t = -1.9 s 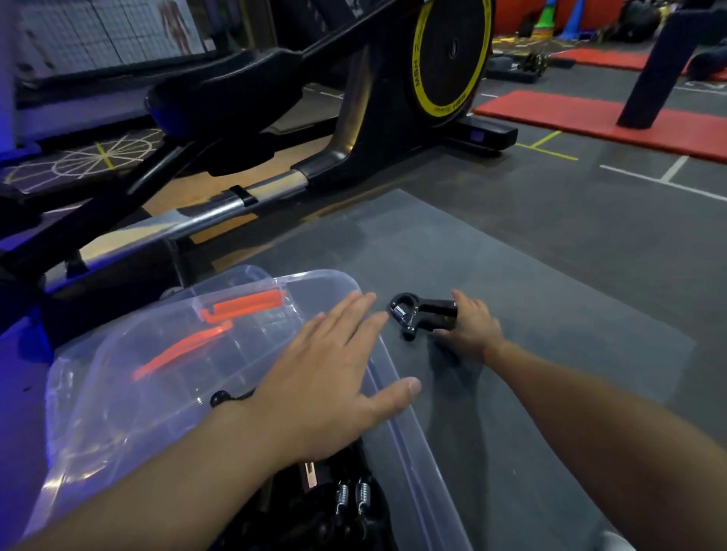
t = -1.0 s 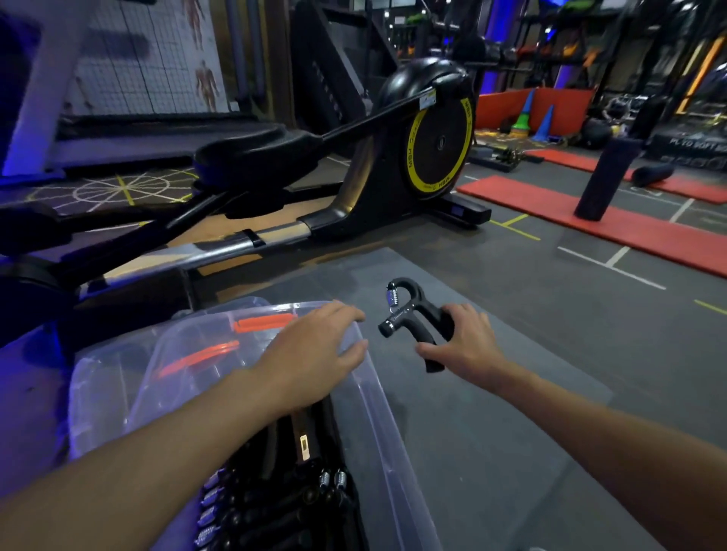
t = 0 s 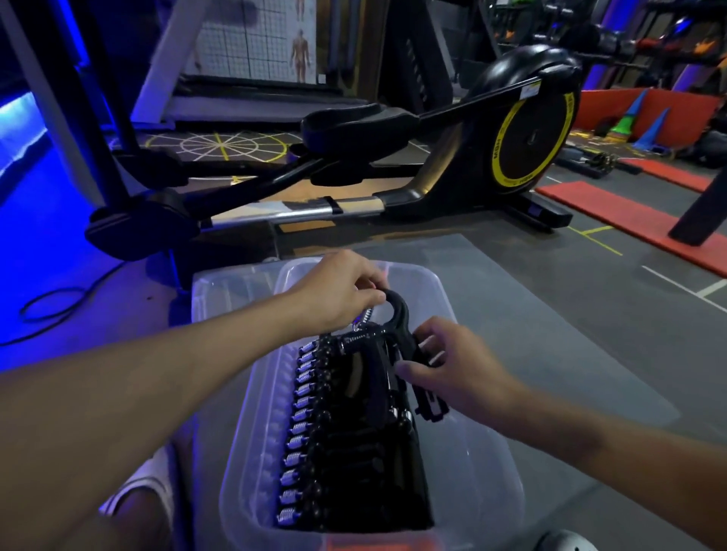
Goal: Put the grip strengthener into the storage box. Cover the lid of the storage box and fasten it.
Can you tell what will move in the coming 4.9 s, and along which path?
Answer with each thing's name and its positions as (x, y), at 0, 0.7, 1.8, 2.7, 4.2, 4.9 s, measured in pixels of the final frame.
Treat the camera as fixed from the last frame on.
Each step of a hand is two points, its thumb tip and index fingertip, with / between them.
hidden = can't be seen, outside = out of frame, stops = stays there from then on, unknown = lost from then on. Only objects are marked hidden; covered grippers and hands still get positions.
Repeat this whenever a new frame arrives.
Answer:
black grip strengthener: (398, 350) (368, 433) (370, 451) (372, 444) stops
clear lid with orange handle: (278, 309) (278, 309) (278, 309) (278, 309) (236, 279) (276, 232)
left hand: (383, 296)/(388, 296) (310, 348)/(316, 345) (289, 369)/(294, 338) (251, 328)/(245, 313) (232, 303)/(222, 308) (275, 258)/(258, 266)
right hand: (394, 366)/(410, 347) (371, 441)/(375, 390) (381, 482)/(376, 394) (405, 319)/(421, 283) (401, 309)/(414, 275) (361, 244)/(377, 217)

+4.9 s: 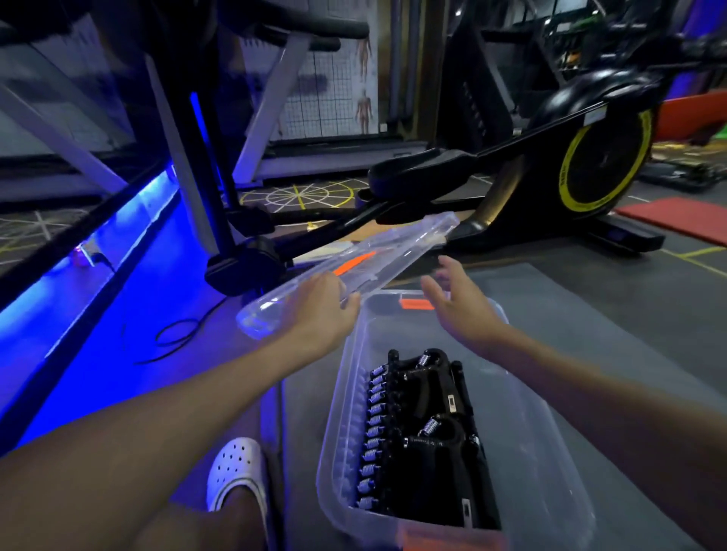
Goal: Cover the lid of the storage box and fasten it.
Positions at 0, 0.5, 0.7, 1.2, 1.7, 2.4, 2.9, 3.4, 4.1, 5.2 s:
clear lid with orange handle: (352, 270) (375, 318) (379, 332) (413, 365) (436, 379) (434, 385) (440, 408) (441, 406) (442, 410) (440, 396)
left hand: (354, 291)/(340, 297) (415, 344)/(393, 356) (435, 382)/(407, 387) (378, 363)/(374, 335) (389, 381)/(383, 357) (388, 394)/(381, 368) (426, 538)/(431, 496) outside/(435, 508) outside/(435, 511) outside/(448, 468)
right hand: (423, 278)/(436, 254) (434, 304)/(448, 297) (435, 334)/(461, 319) (491, 353)/(500, 334) (518, 366)/(517, 343) (485, 410)/(489, 375) outside/(445, 504) outside/(445, 498) outside/(453, 504) (500, 391)/(501, 381)

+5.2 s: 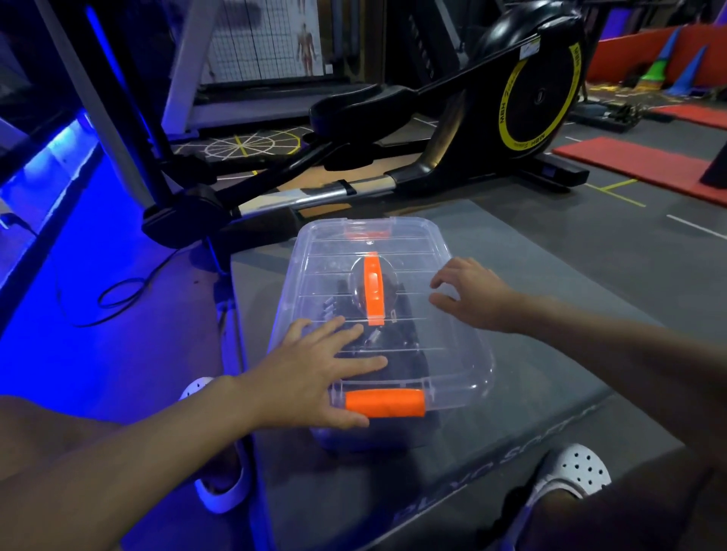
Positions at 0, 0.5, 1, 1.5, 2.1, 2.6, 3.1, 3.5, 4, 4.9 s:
clear lid with orange handle: (374, 298) (351, 290) (355, 293) (357, 302) (343, 300) (346, 307) (348, 303) (350, 301) (350, 300) (367, 272)
clear storage box with orange latches: (378, 339) (355, 327) (358, 334) (358, 341) (345, 340) (351, 336) (351, 336) (351, 336) (352, 338) (368, 311)
left hand: (368, 420)/(383, 356) (303, 400)/(333, 330) (370, 332)/(364, 288) (390, 284)/(382, 259) (410, 284)/(403, 261) (445, 264)/(435, 236) (438, 268)/(426, 239) (438, 267)/(426, 239) (299, 272)/(284, 251) (302, 267)/(275, 250)
right hand: (430, 295)/(432, 289) (401, 244)/(409, 226) (400, 227)/(411, 222) (451, 250)/(463, 252) (480, 307)/(488, 298) (460, 285)/(478, 280) (454, 275)/(454, 281) (457, 275)/(465, 286) (428, 269)/(443, 255) (435, 262)/(464, 243)

